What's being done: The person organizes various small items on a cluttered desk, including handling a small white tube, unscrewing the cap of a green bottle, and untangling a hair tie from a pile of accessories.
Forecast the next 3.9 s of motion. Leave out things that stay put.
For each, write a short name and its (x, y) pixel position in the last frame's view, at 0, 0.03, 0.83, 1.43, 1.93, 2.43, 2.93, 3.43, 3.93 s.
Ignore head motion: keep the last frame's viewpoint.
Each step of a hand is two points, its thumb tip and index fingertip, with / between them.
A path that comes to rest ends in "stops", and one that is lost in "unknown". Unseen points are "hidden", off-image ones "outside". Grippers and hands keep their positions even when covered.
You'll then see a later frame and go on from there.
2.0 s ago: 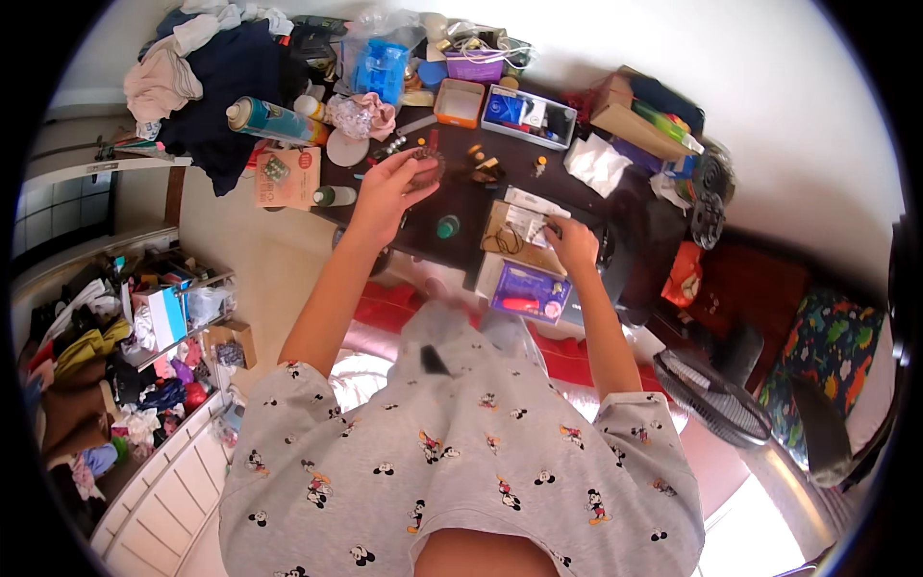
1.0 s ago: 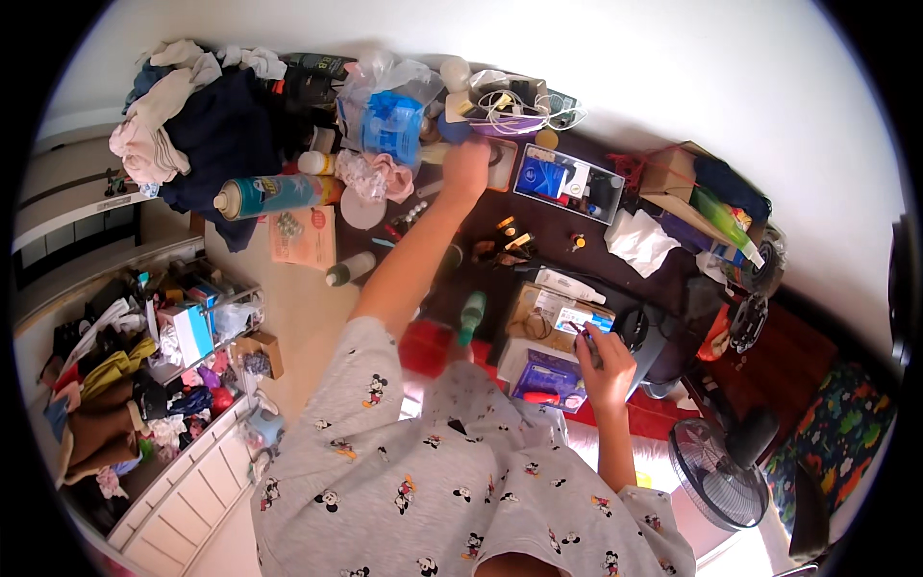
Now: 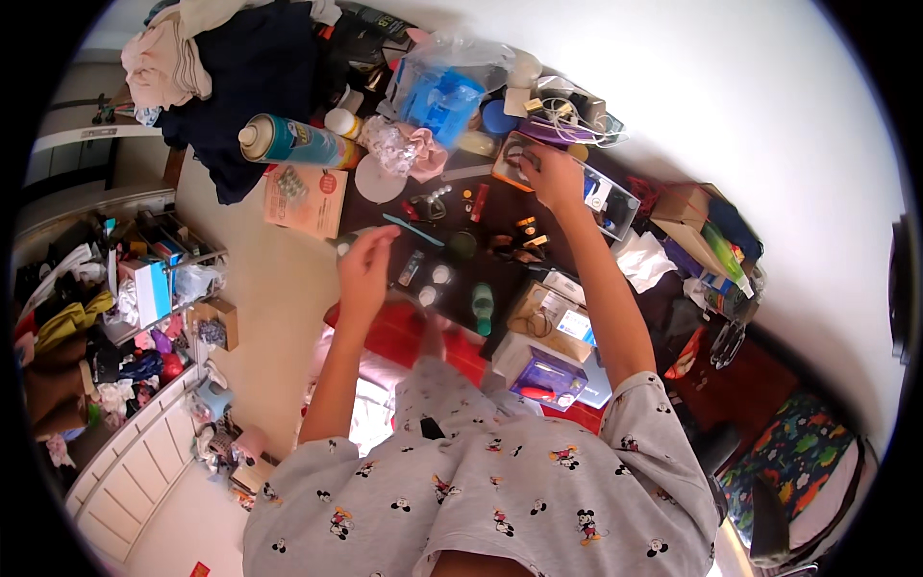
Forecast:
grey cleaning rag: (532, 160) (529, 161) (555, 189) (532, 232) (535, 192) (526, 161) (574, 202) (561, 264) (564, 273)
pearl-beaded hair accessory: (437, 196) (437, 196) (437, 196) (447, 184) (506, 172) (520, 157) (530, 159) hidden hidden
small red hair clip: (410, 211) (410, 211) hidden hidden hidden hidden hidden (522, 156) (528, 164)
left hand: (389, 237)/(399, 228) (378, 242)/(387, 232) (449, 204)/(435, 180) (447, 187)/(439, 175) (469, 180)/(465, 166) (426, 209)/(427, 195) (456, 180)/(452, 171) (516, 154)/(511, 147) (458, 204)/(452, 198)
right hand: (523, 157)/(528, 149) (520, 157)/(525, 150) (545, 181)/(556, 176) (527, 219)/(535, 211) (522, 185)/(529, 180) (531, 171)/(537, 162) (560, 195)/(574, 173) (553, 255)/(564, 236) (556, 263)/(565, 247)

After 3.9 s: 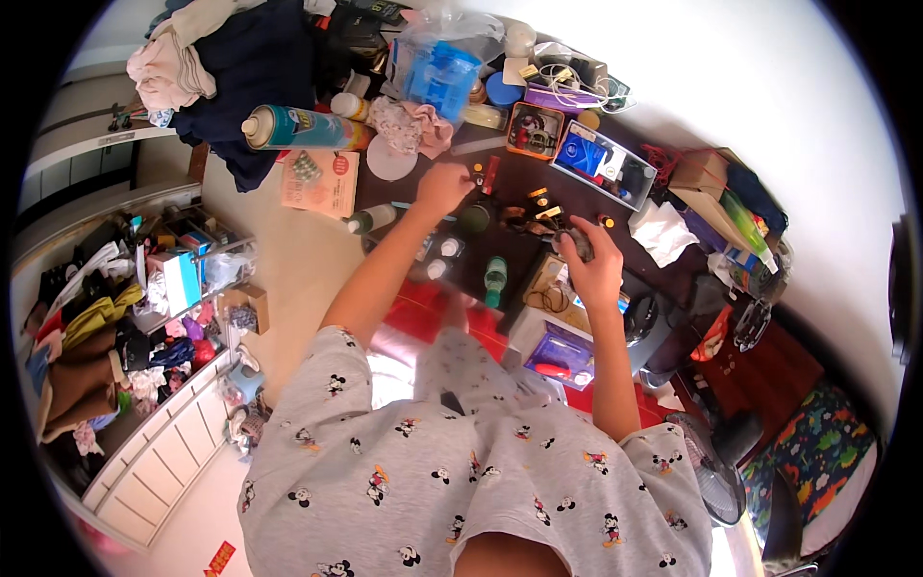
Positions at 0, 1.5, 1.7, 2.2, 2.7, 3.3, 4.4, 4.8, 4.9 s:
grey cleaning rag: (575, 244) (571, 258) (572, 260) (593, 267) (592, 267) (571, 298) (604, 223) (644, 227) (650, 215)
small yellow bead: (477, 167) hidden hidden hidden (403, 195) (352, 274) hidden hidden hidden
small bottle with yellow cap: (606, 222) (606, 222) (606, 222) (606, 222) (606, 222) (606, 222) (603, 217) (635, 217) (642, 200)
left hand: (470, 179)/(465, 174) (481, 163)/(478, 158) (480, 164)/(477, 160) (476, 164)/(475, 159) (394, 198)/(391, 191) (351, 272)/(348, 272) (378, 255)/(382, 262) (421, 242)/(422, 252) (425, 240)/(426, 250)
right hand: (567, 233)/(575, 217) (559, 247)/(568, 230) (563, 248)/(573, 231) (586, 254)/(595, 240) (581, 253)/(591, 237) (561, 285)/(576, 269) (599, 215)/(609, 210) (637, 214)/(647, 209) (643, 201)/(653, 197)

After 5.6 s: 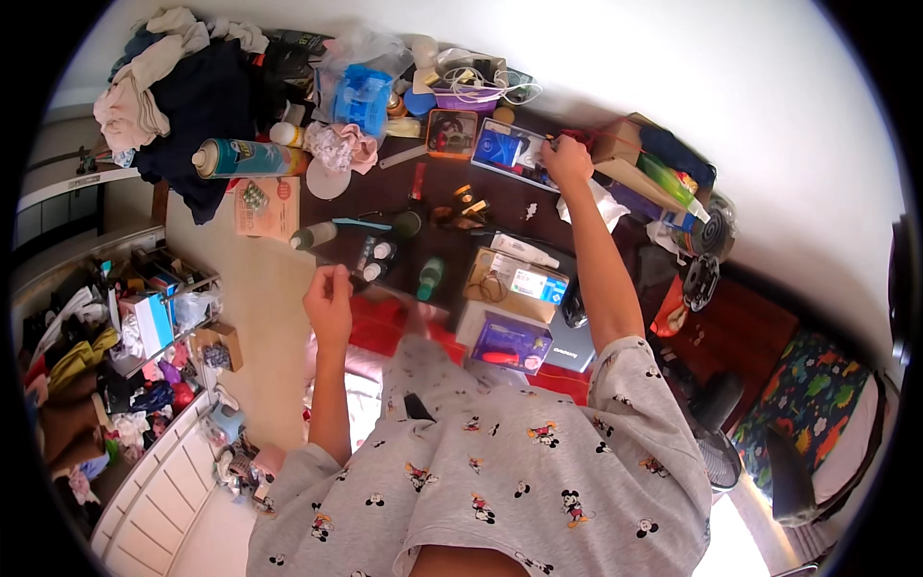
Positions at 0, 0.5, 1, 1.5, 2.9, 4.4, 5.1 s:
grey cleaning rag: hidden hidden hidden (561, 174) (558, 279) (539, 278) (474, 210)
thick black hair tie: hidden hidden hidden hidden hidden (416, 173) (456, 172)
small bottle with yellow cap: (549, 141) (543, 146) (537, 146) (537, 159) stops
slim red lighter: (418, 180) (418, 180) (418, 180) (418, 180) (517, 135) stops
left hand: (340, 265)/(345, 273) (337, 269)/(341, 277) (332, 271)/(337, 279) (352, 245)/(352, 245) (505, 133)/(510, 122) (411, 180)/(404, 174) (453, 176)/(456, 173)
right hand: (543, 140)/(556, 145) (536, 144)/(553, 148) (533, 144)/(549, 144) (545, 159)/(556, 161) (552, 264)/(555, 258) (537, 259)/(537, 255) (469, 174)/(466, 177)

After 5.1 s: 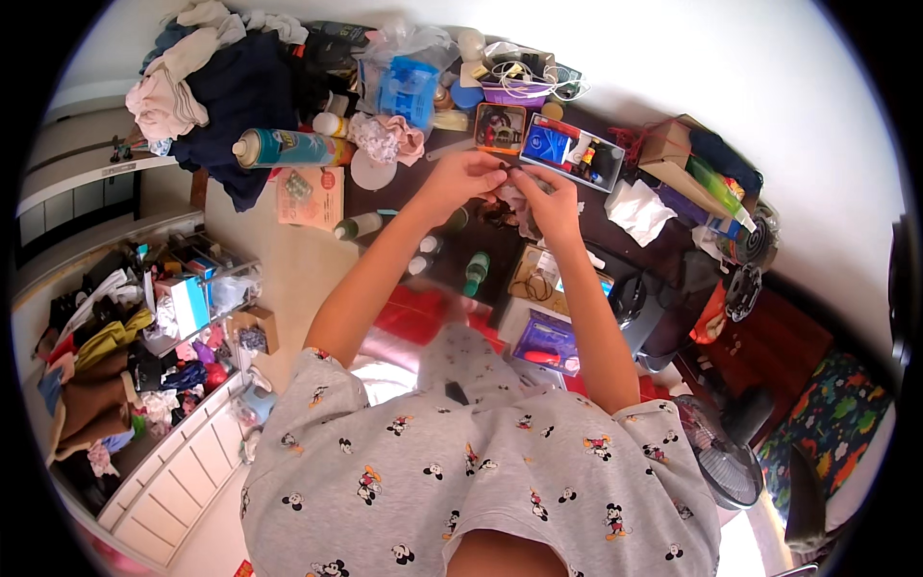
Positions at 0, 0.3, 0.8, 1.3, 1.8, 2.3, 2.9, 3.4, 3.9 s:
grey cleaning rag: (524, 206) (551, 215) (560, 231) (589, 268) (628, 310) (606, 423) (578, 433) (634, 440) (605, 423)
thick black hair tie: (506, 167) (517, 179) (504, 185) (541, 231) (541, 313) (535, 394) (539, 426) (563, 381) (553, 404)
left hand: (503, 172)/(505, 168) (499, 179)/(501, 174) (493, 161)/(496, 175) (528, 233)/(554, 202) (546, 321)/(569, 264) (556, 410)/(567, 353) (565, 425)/(595, 357) (531, 407)/(583, 315) (509, 485)/(554, 291)
right hand: (519, 170)/(515, 172) (546, 175)/(536, 183) (563, 193)/(557, 197) (595, 239)/(591, 232) (625, 313)/(653, 277) (596, 410)/(618, 411) (592, 420)/(591, 433) (616, 428)/(624, 438) (597, 399)/(607, 410)

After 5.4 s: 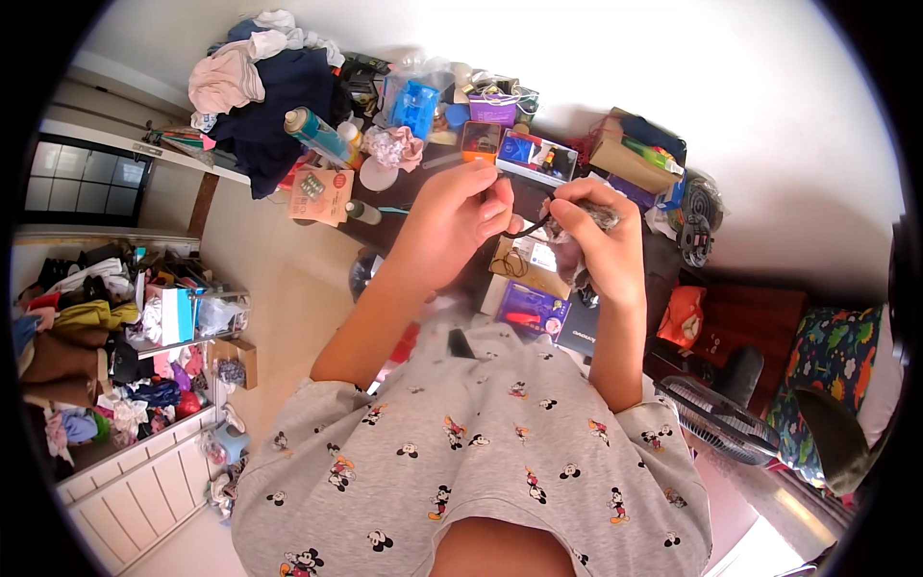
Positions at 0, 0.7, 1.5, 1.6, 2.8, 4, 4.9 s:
grey cleaning rag: (580, 234) (567, 219) (533, 243) (533, 245) (508, 242) (513, 249) (443, 265)
thick black hair tie: (525, 228) (505, 237) (489, 165) (490, 163) (481, 176) (439, 246) (353, 273)
left hand: (481, 161)/(501, 191) (488, 175)/(494, 201) (462, 144)/(494, 144) (459, 144)/(496, 141) (388, 165)/(498, 141) (381, 147)/(405, 220) (303, 178)/(332, 250)
right hand: (552, 202)/(549, 202) (550, 205)/(549, 183) (529, 243)/(523, 191) (532, 246)/(526, 196) (516, 249)/(501, 213) (480, 217)/(478, 210) (427, 220)/(425, 218)

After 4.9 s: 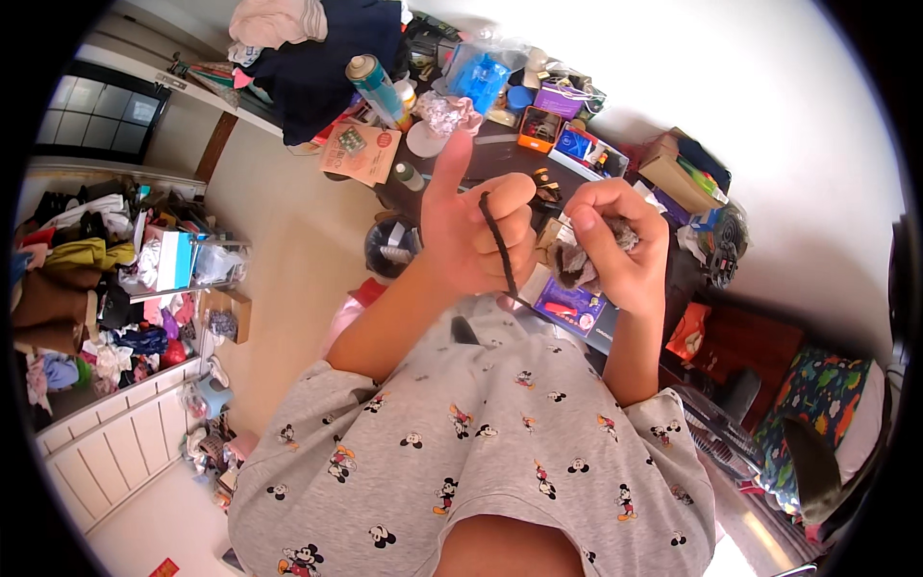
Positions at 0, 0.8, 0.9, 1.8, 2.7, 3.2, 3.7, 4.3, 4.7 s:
grey cleaning rag: (588, 252) (429, 219) (410, 208) (250, 279) (286, 271) (276, 289) (281, 282) (308, 238) (274, 254)
thick black hair tie: (498, 242) (307, 253) (285, 256) (222, 268) (229, 277) (223, 291) (220, 301) (227, 283) (218, 252)
left hand: (453, 124)/(474, 212) (254, 200)/(274, 248) (236, 213)/(255, 252) (198, 264)/(204, 260) (196, 278)/(203, 271) (190, 278)/(190, 286) (188, 284)/(191, 295) (194, 293)/(191, 275) (192, 272)/(199, 240)
right hand: (580, 205)/(577, 203) (422, 121)/(412, 132) (396, 117)/(386, 128) (233, 286)/(233, 268) (257, 226)/(264, 227) (256, 281)/(247, 264) (256, 268)/(259, 261) (282, 219)/(288, 212) (279, 267)/(253, 258)

